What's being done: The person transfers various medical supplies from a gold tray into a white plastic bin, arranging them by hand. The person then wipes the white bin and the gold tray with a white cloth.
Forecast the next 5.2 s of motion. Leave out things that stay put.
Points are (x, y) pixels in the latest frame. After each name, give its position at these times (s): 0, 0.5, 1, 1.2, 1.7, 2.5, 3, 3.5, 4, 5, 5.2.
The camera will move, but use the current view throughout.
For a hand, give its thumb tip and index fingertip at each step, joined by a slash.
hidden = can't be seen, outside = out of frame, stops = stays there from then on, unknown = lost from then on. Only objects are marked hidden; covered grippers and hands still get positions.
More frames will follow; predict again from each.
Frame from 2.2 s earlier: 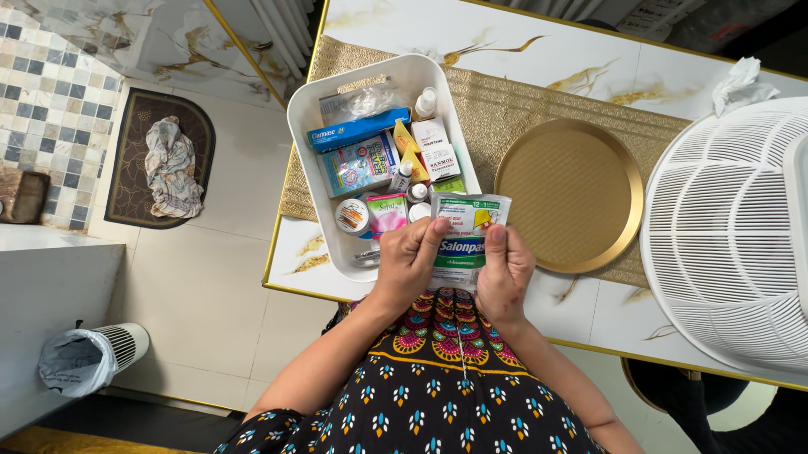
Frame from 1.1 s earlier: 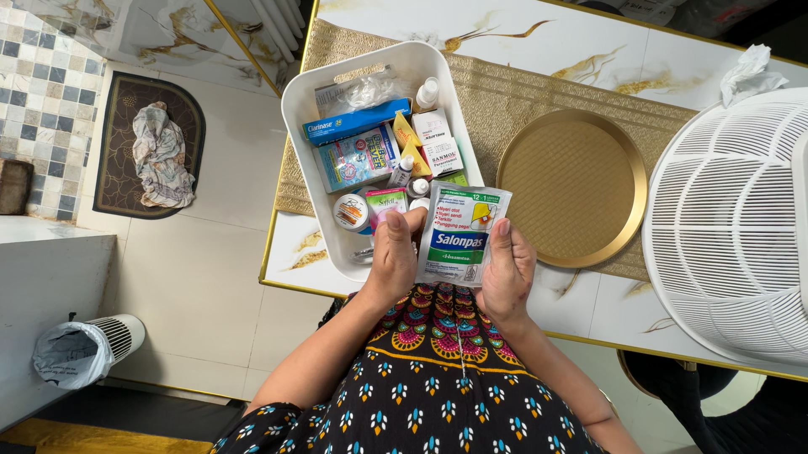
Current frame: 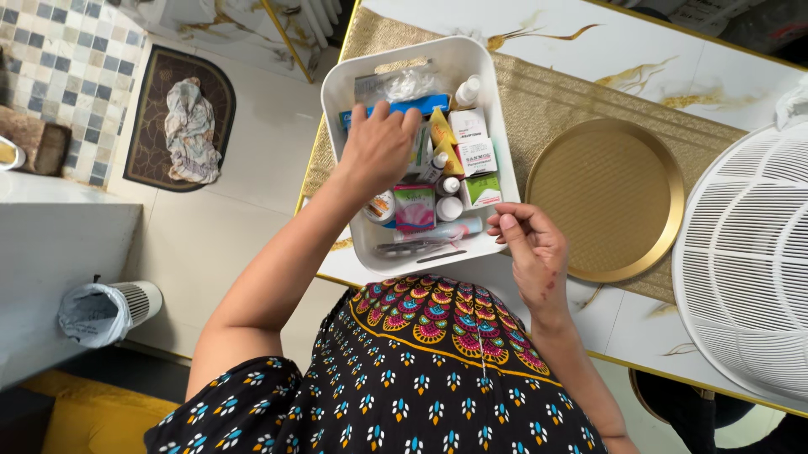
Salonpas packet: (412, 151) (424, 140) (514, 216) stops
white plastic bin: (420, 156) (420, 156) (420, 156) (388, 155) (403, 164) (509, 179) (520, 200) (519, 194) (538, 196) stops
round gold tray: (605, 201) (605, 201) (590, 197) (584, 171) (627, 92) stops
spray bottle of yellow liquid: (467, 92) (467, 92) (467, 92) (467, 92) (467, 92) (467, 92) (492, 129) (475, 98) (553, 159) (604, 184) (613, 180)
left hand: (403, 136)/(405, 129) (404, 162)/(412, 139) (343, 172)/(286, 122) (331, 188)/(326, 156) (343, 202)/(337, 163) (413, 161)/(404, 172) (488, 138)/(495, 105) (460, 95)/(455, 61) (514, 144)/(522, 92) (492, 202)/(522, 165) (493, 168)/(519, 139)
right hand: (506, 218)/(497, 208) (504, 216)/(503, 206) (615, 270)/(649, 273) (603, 240)/(622, 237) (643, 161)/(656, 167) (588, 233)/(592, 216) (607, 236)/(613, 230) (609, 233)/(622, 215) (573, 220)/(605, 180) (561, 215)/(601, 192) (567, 208)/(606, 196)

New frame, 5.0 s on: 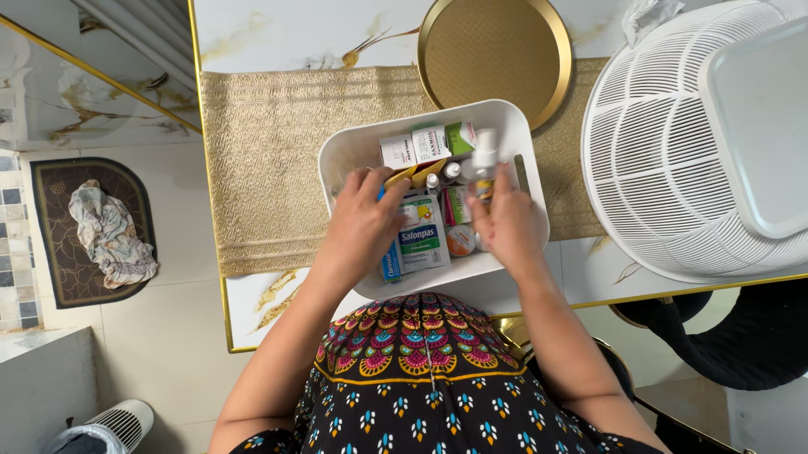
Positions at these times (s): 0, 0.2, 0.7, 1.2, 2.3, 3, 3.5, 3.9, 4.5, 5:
spray bottle of yellow liquid: (484, 170) (494, 160) (487, 189) (482, 165) stops
white and pink medicine box: (398, 153) (398, 153) (387, 150) (381, 154) (370, 165) (380, 163) (382, 164) (367, 139) (348, 105) (348, 105)
left hand: (398, 221)/(406, 179) (388, 187)/(396, 153) (384, 158)/(393, 149) (366, 163)/(370, 155) (369, 193)/(366, 175) (367, 189)/(368, 166) (371, 190)/(369, 176) (368, 188)/(360, 177) (371, 181)/(358, 155) (373, 181)/(365, 156)
right hand: (472, 201)/(499, 166) (478, 190)/(507, 167) (466, 134)/(475, 122) (452, 142)/(454, 134) (387, 174)/(375, 154) (395, 174)/(382, 157) (390, 175)/(377, 154) (372, 170)/(362, 163) (375, 160)/(364, 150) (353, 146)/(361, 145)

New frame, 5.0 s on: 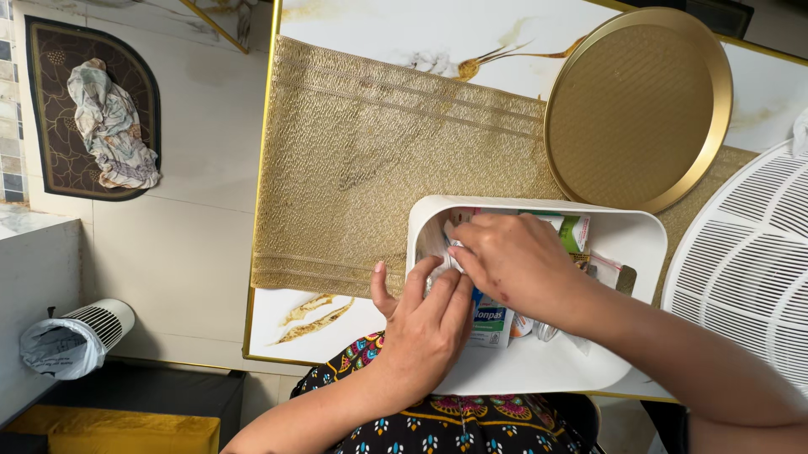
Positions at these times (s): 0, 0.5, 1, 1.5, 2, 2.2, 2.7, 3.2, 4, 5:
spray bottle of yellow liquid: (574, 275) (574, 275) (574, 275) (574, 275) (574, 275) (574, 275) (574, 275) (574, 275) (574, 275) (560, 284)
white and pink medicine box: (467, 217) (467, 217) (467, 217) (477, 251) (467, 264) (481, 277) (453, 260) (455, 258) (445, 250) (445, 250)
white Sanmol box: (548, 223) (548, 223) (548, 223) hidden hidden hidden (493, 253) (520, 261) (472, 241) (472, 241)
green and white box: (574, 233) (574, 233) (574, 233) (574, 233) (574, 233) (574, 233) (574, 233) (574, 233) (506, 236) (511, 241)
left hand: (464, 301)/(467, 272) (469, 310)/(473, 284) (465, 319)/(479, 286) (450, 287)/(445, 275) (458, 323)/(448, 277) (459, 323)/(448, 278) (449, 326)/(445, 285) (448, 318)/(460, 279) (458, 322)/(482, 285) (453, 317)/(472, 286)
right hand: (455, 252)/(461, 245) (467, 259)/(462, 242) (482, 277)/(474, 267) (486, 271)/(502, 256) (482, 272)/(486, 257) (492, 297)/(502, 263) (474, 285)/(472, 249) (470, 286)/(466, 269) (517, 237)/(512, 246) (551, 265)/(564, 272)

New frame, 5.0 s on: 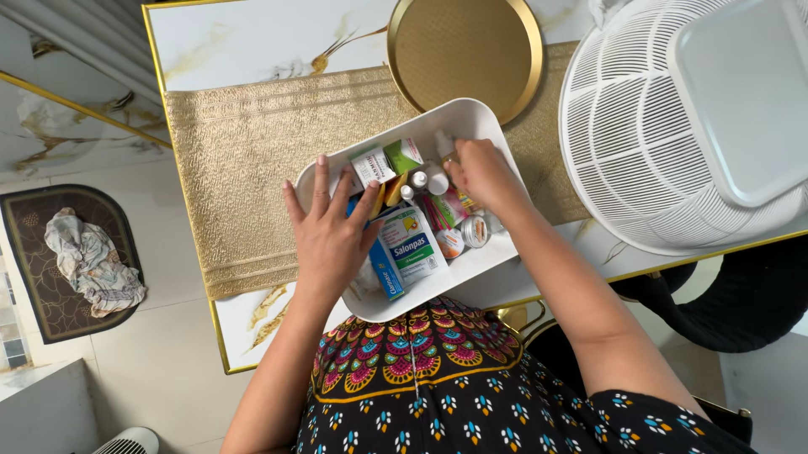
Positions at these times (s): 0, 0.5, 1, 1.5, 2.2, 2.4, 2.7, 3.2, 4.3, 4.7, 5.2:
white plastic bin: (414, 209) (414, 209) (414, 209) (414, 209) (414, 209) (414, 209) (414, 209) (414, 209) (414, 209) (451, 205) (330, 230)
spray bottle of yellow liquid: (456, 168) (475, 177) (475, 177) (475, 177) (475, 177) (475, 177) (475, 177) (475, 177) hidden hidden hidden
white rectangular lid: (745, 101) (745, 101) (745, 101) (745, 101) (745, 101) (745, 101) (758, 115) (735, 92) (456, 195) (450, 197) (331, 222)
small round clear jar: (475, 231) (471, 236) (461, 237) (451, 245) (470, 247) (470, 247) (470, 247) (470, 247) hidden hidden hidden
left hand: (377, 223)/(374, 183) (376, 222)/(373, 182) (376, 221)/(372, 184) (375, 221)/(371, 186) (319, 199)/(315, 148) (321, 197)/(305, 154) (328, 171)/(320, 134) (440, 125)/(442, 106) (381, 218)/(336, 190) (365, 206)/(346, 188) (242, 236)/(232, 218)
right hand: (449, 163)/(463, 165) (474, 230)/(467, 225) (468, 230)/(463, 230) (454, 239)/(453, 236) (524, 94)/(520, 98) (607, 82)/(616, 92) (668, 85)/(710, 71) (663, 89)/(665, 99) (552, 183)/(556, 168) (541, 182)/(543, 170) (533, 63)/(533, 71)

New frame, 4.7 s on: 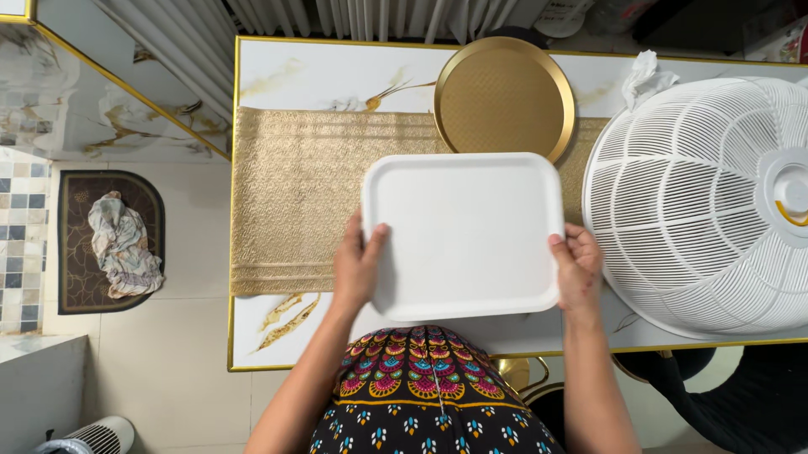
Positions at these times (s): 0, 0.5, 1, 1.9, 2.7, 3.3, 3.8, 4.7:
white plastic bin: (463, 242) (353, 239) (342, 233) (363, 215) (345, 219) (365, 225) (385, 219) (387, 217)
round gold tray: (504, 105) (512, 112) (510, 169) (515, 185) stops
white rectangular lid: (463, 236) (350, 237) (340, 232) (365, 215) (358, 211) (374, 220) (389, 215) (390, 212)
crumpled white wipe: (646, 77) (646, 77) (646, 77) (428, 186) (327, 178) (414, 219) (341, 136) (424, 169)
left hand: (383, 228)/(369, 209) (267, 235)/(261, 217) (262, 227)/(249, 209) (276, 210)/(270, 190) (256, 205)/(267, 186) (251, 208)/(288, 188) (288, 203)/(291, 190) (292, 200)/(296, 185)
right hand: (551, 237)/(555, 226) (558, 129)/(558, 135) (576, 191)/(587, 193) (445, 212)/(435, 187) (338, 196)/(338, 142) (416, 231)/(436, 186) (338, 140)/(343, 101) (422, 172)/(450, 132)

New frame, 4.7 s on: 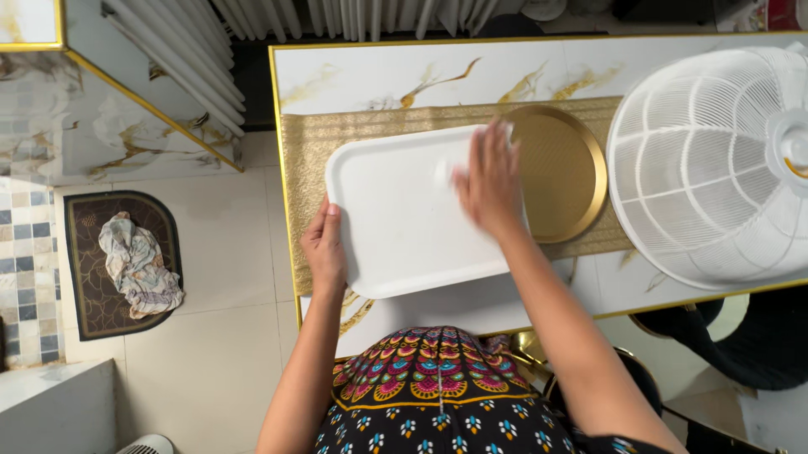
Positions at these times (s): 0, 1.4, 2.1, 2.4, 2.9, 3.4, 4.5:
white plastic bin: (424, 216) (406, 215) (406, 215) (406, 215) (406, 215) (415, 200) (401, 214)
white rectangular lid: (424, 211) (407, 210) (407, 210) (407, 210) (407, 210) (416, 195) (402, 209)
crumpled white wipe: (462, 166) (430, 133) (399, 132) (476, 174) (548, 247) (412, 281) (564, 224)
left hand: (333, 208)/(331, 193) (456, 271)/(451, 210) (440, 270)/(436, 210) (426, 254)/(427, 208) (373, 229)/(374, 206) (345, 218)/(345, 217) (338, 228)/(329, 212)
right hand: (456, 170)/(480, 128) (439, 130)/(448, 112) (404, 124)/(415, 133) (456, 209)/(468, 173) (549, 264)/(553, 237) (412, 255)/(415, 252) (579, 209)/(562, 218)

